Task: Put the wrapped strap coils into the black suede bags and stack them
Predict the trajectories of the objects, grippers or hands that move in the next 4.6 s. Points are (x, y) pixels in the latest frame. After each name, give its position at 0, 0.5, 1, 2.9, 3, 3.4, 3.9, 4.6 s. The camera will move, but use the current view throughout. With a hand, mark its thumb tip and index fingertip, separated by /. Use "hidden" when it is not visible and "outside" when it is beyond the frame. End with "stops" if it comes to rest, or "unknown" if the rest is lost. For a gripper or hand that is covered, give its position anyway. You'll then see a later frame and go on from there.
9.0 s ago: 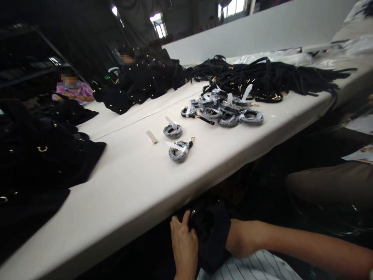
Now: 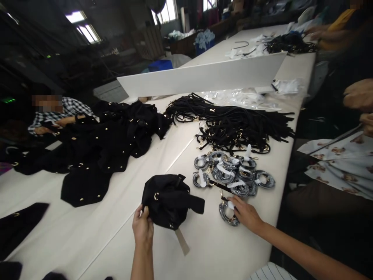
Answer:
black suede bag: (168, 201) (184, 158) stops
wrapped strap coil: (230, 212) (228, 211) hidden (235, 220) (235, 220) (235, 220) (235, 220) (238, 238)
left hand: (148, 204)/(143, 205) (174, 172)/(171, 171) (136, 253)/(132, 245) outside/(189, 275) unknown
right hand: (236, 207)/(226, 198) (236, 209)/(225, 199) (197, 196)/(192, 192) (234, 269)/(216, 243) outside/(214, 251) (228, 267)/(219, 256) unknown

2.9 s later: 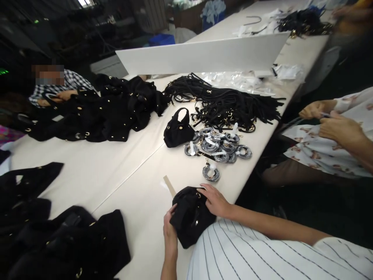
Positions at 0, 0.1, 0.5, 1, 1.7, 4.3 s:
black suede bag: (191, 215) (192, 213) (203, 214) (205, 214) (196, 205) (183, 169)
wrapped strap coil: (211, 173) (211, 173) (211, 173) (211, 173) (209, 178) (179, 170)
right hand: (206, 203)/(196, 189) (202, 211)/(193, 192) (201, 199)/(196, 194) unknown

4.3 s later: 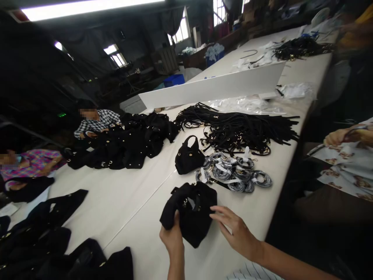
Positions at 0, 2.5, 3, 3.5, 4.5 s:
black suede bag: (190, 212) (179, 179) stops
black suede bag: hidden (126, 162) (185, 212) (226, 246) (219, 229)
right hand: (220, 222)/(208, 218) (145, 167)/(155, 163) unknown

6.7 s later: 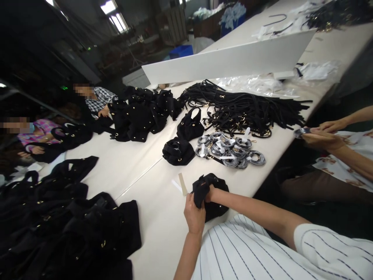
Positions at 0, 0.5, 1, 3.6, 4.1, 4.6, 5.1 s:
black suede bag: (210, 196) (206, 196) (200, 195) (178, 153) stops
black suede bag: hidden hidden hidden (166, 107) (171, 102) (134, 83) (181, 207)
left hand: (199, 198)/(201, 195) (201, 201)/(207, 192) (180, 191)/(179, 193) unknown

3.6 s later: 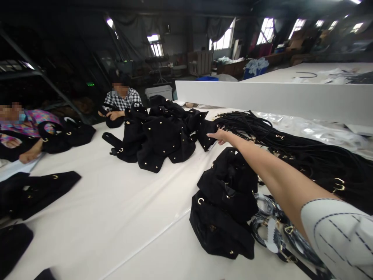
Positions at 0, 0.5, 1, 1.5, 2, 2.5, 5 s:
black suede bag: (205, 132) (215, 128) hidden hidden outside outside outside
right hand: (206, 136)/(214, 137) (219, 126)/(220, 131) unknown

